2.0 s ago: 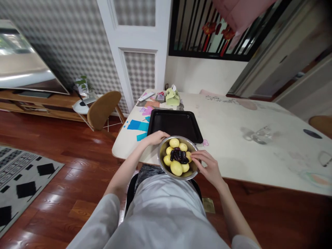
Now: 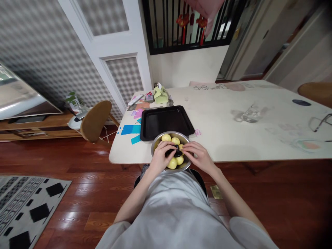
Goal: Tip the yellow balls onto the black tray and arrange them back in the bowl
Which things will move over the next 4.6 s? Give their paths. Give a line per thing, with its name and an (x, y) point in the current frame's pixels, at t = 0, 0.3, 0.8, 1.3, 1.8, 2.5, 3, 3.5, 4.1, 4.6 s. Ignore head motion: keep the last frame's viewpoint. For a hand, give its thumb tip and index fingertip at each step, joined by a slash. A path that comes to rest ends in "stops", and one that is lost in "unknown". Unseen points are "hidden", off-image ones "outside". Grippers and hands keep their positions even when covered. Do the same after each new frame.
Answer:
left hand: (176, 151)/(177, 150) (173, 148)/(175, 148) (157, 144)/(160, 144) (165, 150)/(170, 143) (173, 155)/(176, 142) (178, 155)/(173, 143) (178, 156)/(177, 146) (175, 152)/(176, 146) (173, 147)/(174, 143) (175, 148)/(176, 145)
right hand: (183, 152)/(180, 151) (183, 152)/(180, 152) (184, 151)/(181, 151) (184, 151)/(181, 150) (181, 155)/(178, 150) (179, 153)/(174, 145) (179, 151)/(175, 148) stops

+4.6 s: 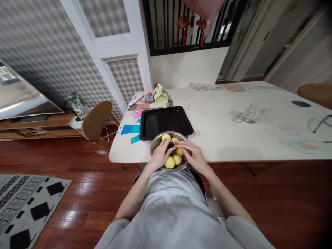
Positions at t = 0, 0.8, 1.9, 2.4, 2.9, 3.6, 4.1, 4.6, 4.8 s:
bunch of dark grapes: (171, 145) (160, 140) (152, 128) (150, 130) (152, 132) stops
left hand: (174, 147)/(175, 144) (162, 135)/(161, 137) (154, 129)/(154, 127) (152, 130)/(153, 129) (151, 134)/(154, 129) (150, 131)/(154, 128) (145, 125)/(150, 125) (141, 124)/(148, 125) (140, 125)/(147, 124)
right hand: (181, 148)/(174, 148) (166, 146)/(166, 147) (165, 134)/(165, 136) (167, 146)/(172, 146) (159, 132)/(159, 131) (167, 125)/(168, 123) (174, 134)/(172, 133) (164, 135)/(163, 133) (158, 133)/(159, 131)

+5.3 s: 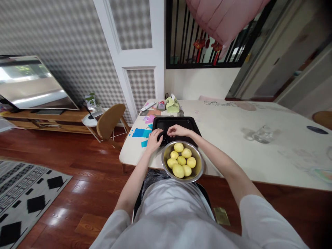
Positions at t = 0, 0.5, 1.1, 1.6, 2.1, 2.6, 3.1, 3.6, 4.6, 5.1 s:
stainless steel bowl: (182, 162) (182, 162) (191, 131) (189, 123) (189, 121) (193, 113) (186, 156) (179, 164) stops
yellow ball: (191, 163) (191, 163) (200, 135) (191, 130) (190, 129) (186, 138) (186, 138) (186, 138) (187, 153) (184, 160)
yellow ball: (187, 170) (187, 171) (193, 140) (184, 131) (172, 132) (173, 136) stops
yellow ball: (178, 171) (178, 171) (185, 139) (183, 126) (180, 135) (179, 140) stops
yellow ball: (174, 155) (174, 155) (186, 128) (186, 121) (184, 121) (173, 130) stops
yellow ball: (186, 153) (186, 154) (198, 126) (196, 124) (195, 124) (192, 130) stops
yellow ball: (172, 163) (172, 163) (182, 133) (181, 117) (183, 126) (180, 133) stops
yellow ball: (182, 160) (181, 161) (191, 132) (189, 124) (189, 124) (185, 129) stops
yellow ball: (178, 147) (179, 148) (190, 121) (191, 117) (189, 117) (186, 124) stops
left hand: (162, 135)/(164, 131) (171, 141)/(172, 136) (169, 140)/(171, 137) (169, 139)/(171, 139) (169, 139)/(171, 138) (169, 140)/(170, 139) (169, 139)/(171, 138) (163, 140)/(167, 140) (187, 191)/(193, 172) (184, 179)/(188, 168)
right hand: (166, 137)/(168, 136) (190, 153)/(191, 155) (205, 128)/(202, 129) (201, 117)/(199, 115) (199, 114)/(197, 113) (203, 109)/(200, 106) (198, 143)/(196, 144) (187, 148)/(187, 148) (187, 157)/(185, 150) (186, 164)/(182, 156)

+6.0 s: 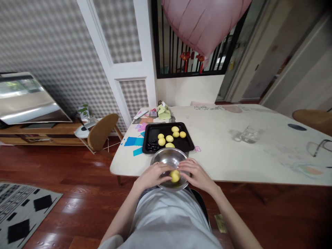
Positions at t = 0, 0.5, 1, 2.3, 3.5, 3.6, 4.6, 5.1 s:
yellow ball: (175, 176) (171, 171) (173, 172) (177, 166) (173, 160) stops
yellow ball: (162, 142) (162, 141) (162, 142) (168, 163) (166, 170) (167, 170) (169, 173) (165, 169)
left hand: (173, 179)/(176, 171) (160, 145)/(163, 140) (161, 145)/(163, 140) (167, 168)/(171, 160) (165, 176)/(167, 165) (165, 176)/(168, 165) (162, 164)/(166, 161) (165, 174)/(167, 166)

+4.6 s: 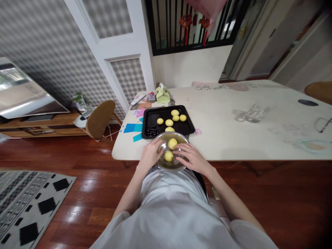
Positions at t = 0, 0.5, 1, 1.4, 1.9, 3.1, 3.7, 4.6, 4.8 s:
yellow ball: (169, 156) (165, 153) (165, 145) (165, 144) (165, 145) (165, 146) (164, 146) hidden hidden
yellow ball: (170, 130) (170, 130) (170, 130) (170, 130) (170, 130) (170, 130) (172, 127) (179, 152) (179, 152)
left hand: (162, 149)/(166, 145) (166, 158)/(168, 150) (165, 147)/(168, 141) (163, 144)/(164, 144) (165, 148)/(167, 141) (164, 148)/(166, 140) (165, 148)/(167, 142) (173, 159)/(179, 152) (173, 159)/(178, 152)
right hand: (176, 158)/(172, 155) (176, 158)/(172, 154) (177, 158)/(172, 154) (177, 157)/(172, 154) (177, 156)/(172, 152) (173, 129)/(166, 128) (174, 130)/(168, 126) (177, 153)/(177, 149) (177, 153)/(177, 148)

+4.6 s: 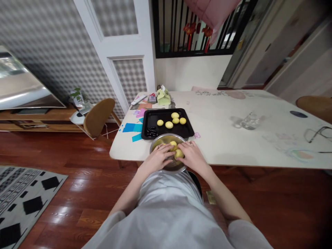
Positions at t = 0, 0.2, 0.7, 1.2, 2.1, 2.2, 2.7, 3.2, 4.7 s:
yellow ball: (160, 122) (160, 122) (160, 122) (161, 122) (162, 137) (162, 145) (161, 156) (163, 157) (164, 157)
left hand: (172, 161)/(178, 154) (172, 161)/(177, 154) (171, 160)/(178, 154) (160, 130)/(165, 125) (165, 140)/(165, 134) (164, 148)/(166, 142) (160, 160)/(165, 154) (161, 160)/(164, 154) (163, 160)/(169, 151)
right hand: (176, 155)/(176, 151) (176, 155)/(176, 150) (186, 148)/(182, 144) (188, 148)/(182, 144) (187, 149)/(181, 145) (187, 149)/(181, 145) (187, 149)/(181, 146) (187, 149)/(181, 146) (185, 126)/(184, 123)

